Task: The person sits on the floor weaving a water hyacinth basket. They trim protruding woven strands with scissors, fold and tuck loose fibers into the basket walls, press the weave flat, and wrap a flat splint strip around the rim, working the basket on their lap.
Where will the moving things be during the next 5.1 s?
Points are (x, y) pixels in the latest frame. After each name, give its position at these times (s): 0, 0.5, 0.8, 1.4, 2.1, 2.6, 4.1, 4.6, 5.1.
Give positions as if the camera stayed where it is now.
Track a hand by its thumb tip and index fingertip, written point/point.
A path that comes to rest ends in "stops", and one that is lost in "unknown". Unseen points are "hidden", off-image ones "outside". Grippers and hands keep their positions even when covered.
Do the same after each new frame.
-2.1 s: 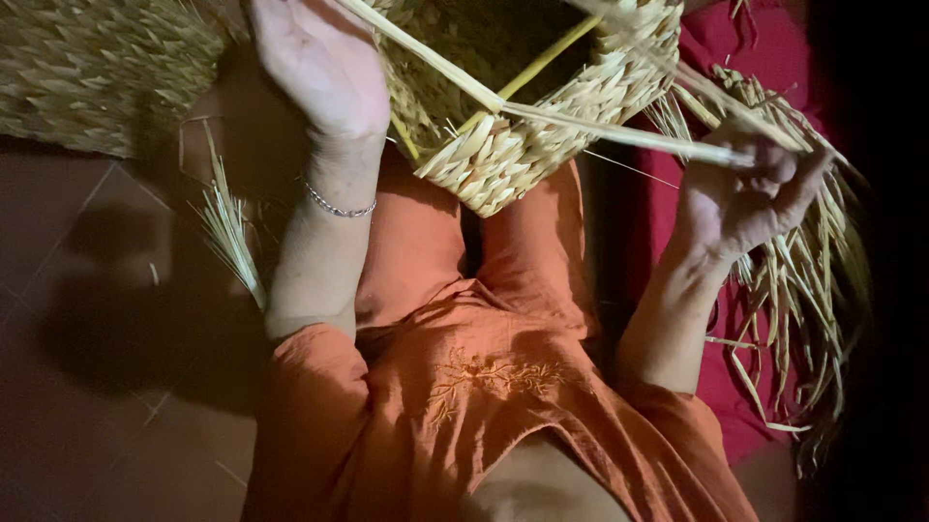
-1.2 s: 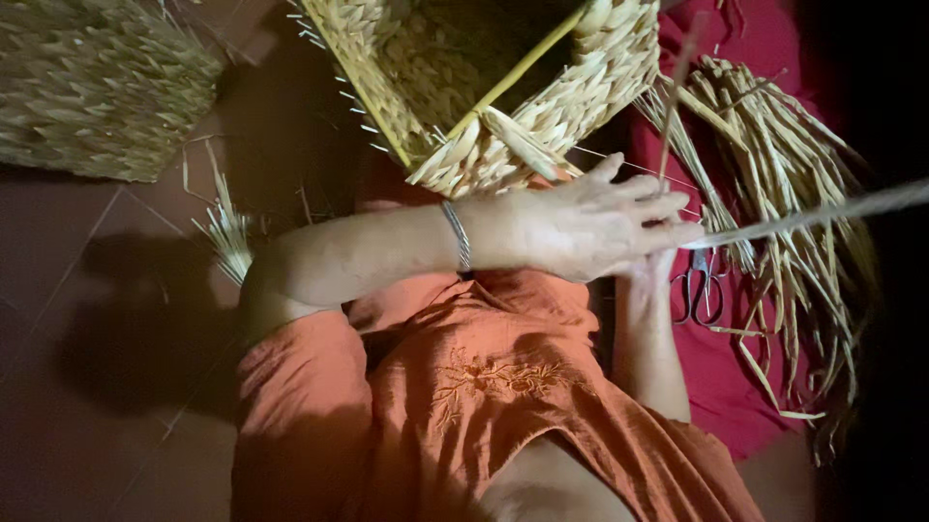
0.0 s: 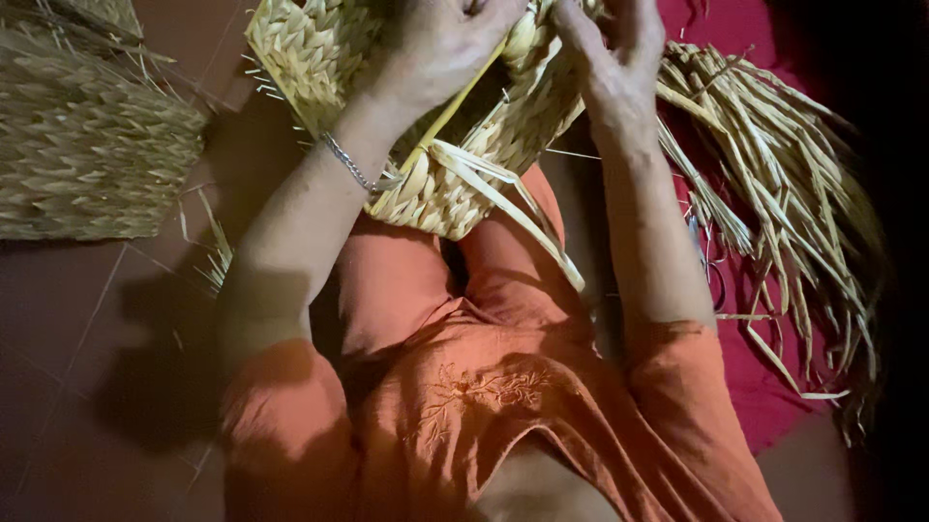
woven water hyacinth basket with yellow rim frame: (428, 94) (419, 87) (415, 87) (413, 89) (421, 119) (426, 125) (457, 141) (458, 154) (462, 163)
left hand: outside (526, 19)/(529, 19) (521, 39)/(517, 30) (486, 58)/(488, 25) (502, 94)/(487, 98) (497, 129)/(489, 111) (421, 196)/(420, 165) (436, 218)/(412, 164) (435, 196)/(429, 186)
right hand: (562, 5)/outside (553, 15)/outside (549, 29)/outside (545, 17)/outside (522, 121)/(597, 40) (514, 126)/(584, 42) (474, 171)/(494, 140) (464, 193)/(480, 153) (466, 204)/(468, 188)

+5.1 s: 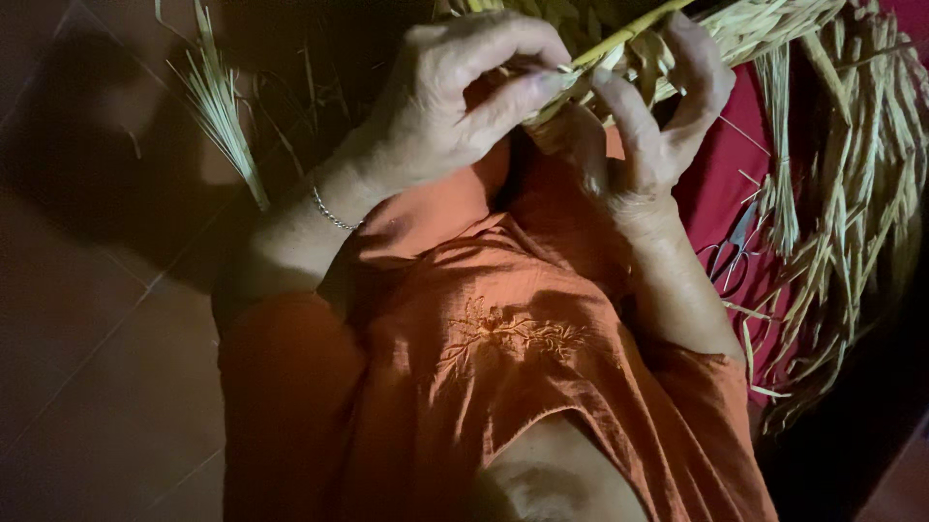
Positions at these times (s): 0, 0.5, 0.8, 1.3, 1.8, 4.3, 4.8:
woven water hyacinth basket with yellow rim frame: (624, 36) (631, 40) (636, 36) (641, 33) (641, 30) outside outside
left hand: (555, 75)/(557, 56) (600, 57)/(582, 32) (604, 56)/(590, 49) (589, 36)/(599, 34) (600, 35)/(603, 30) unknown
right hand: (568, 100)/(593, 79) (561, 108)/(584, 89) (559, 108)/(584, 80) (556, 107)/(589, 70) (549, 112)/(586, 70) (848, 8)/outside (856, 25)/outside

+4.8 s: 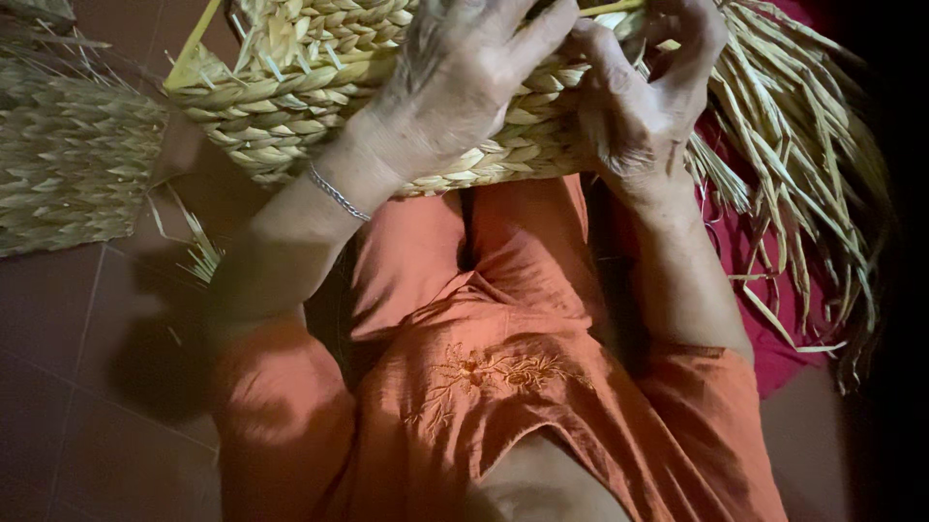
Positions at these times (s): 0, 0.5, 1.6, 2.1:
right hand: (612, 81)/(588, 24) (608, 66)/(580, 6) (559, 71)/(557, 25) (572, 71)/(551, 33)

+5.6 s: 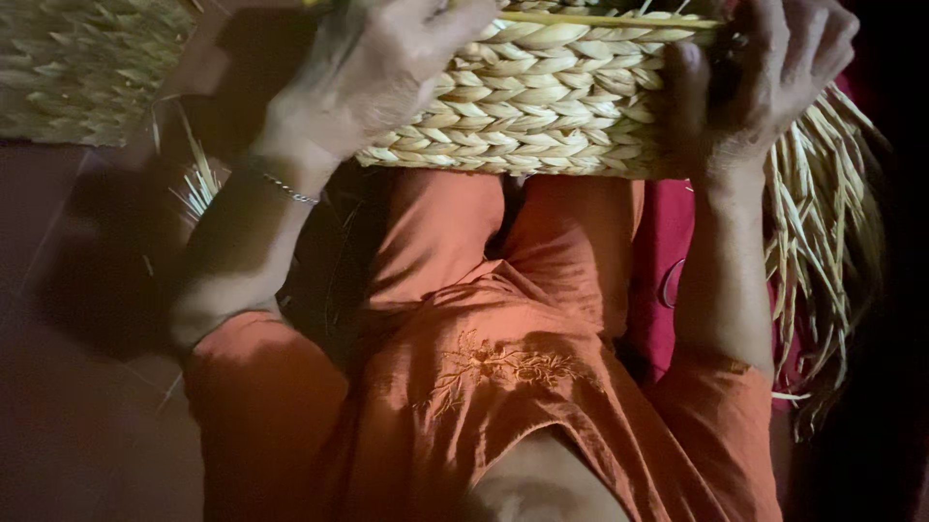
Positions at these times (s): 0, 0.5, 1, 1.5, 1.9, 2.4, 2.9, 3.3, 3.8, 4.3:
woven water hyacinth basket with yellow rim frame: (544, 73) (554, 65) (555, 58) (577, 54) (598, 48) (594, 50) (597, 64) (591, 68) stops
left hand: (430, 12)/(482, 8) (461, 30)/(482, 20) unknown
right hand: (681, 54)/outside (513, 71)/(505, 22) (517, 66)/(494, 21) (591, 35)/outside (589, 47)/outside (565, 58)/(539, 25) (547, 78)/(527, 61) (548, 83)/(528, 58) (548, 82)/(529, 45) (554, 90)/(512, 41)

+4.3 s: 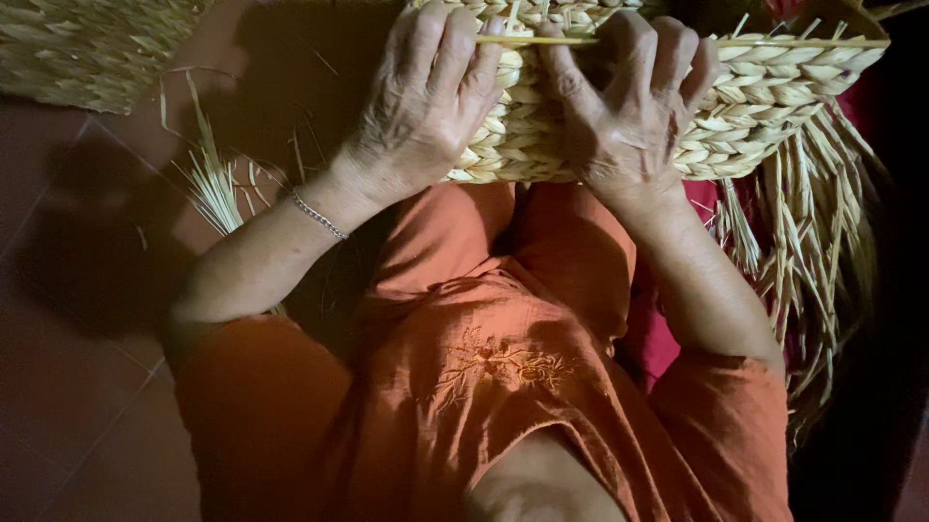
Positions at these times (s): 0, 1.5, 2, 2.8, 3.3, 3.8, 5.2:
woven water hyacinth basket with yellow rim frame: (624, 73) (619, 106) (638, 63) (613, 82) (661, 152) (600, 146) (652, 190)
right hand: (587, 94)/(553, 42) (790, 135)/(827, 115) (500, 70)/(517, 22) (851, 23)/(835, 72) outside (840, 113)/(849, 87) (730, 240)/(793, 213)

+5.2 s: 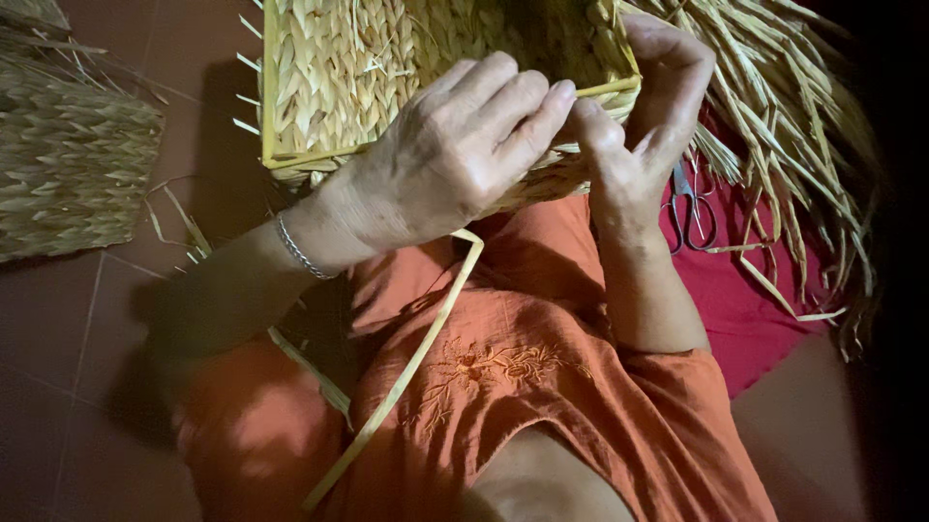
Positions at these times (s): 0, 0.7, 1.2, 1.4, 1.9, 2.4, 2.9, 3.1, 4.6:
woven water hyacinth basket with yellow rim frame: (450, 80) (441, 89) (449, 100) (458, 102) (463, 102) (478, 106) (493, 97) (496, 96) (490, 106)
left hand: (526, 139)/(555, 92) (512, 97)/(530, 76) (507, 144)/(486, 102) (491, 134)/(486, 115) (474, 135)/(477, 105) (429, 179)/(440, 162) (428, 167)/(441, 130) (424, 183)/(433, 147) (440, 198)/(454, 169)
right hand: (585, 103)/(645, 36) (578, 89)/(626, 57) (539, 166)/(625, 119) (530, 174)/(525, 157) (526, 173)/(520, 160) (541, 174)/(524, 150) (518, 193)/(486, 166) (508, 181)/(474, 159) (517, 194)/(489, 168)

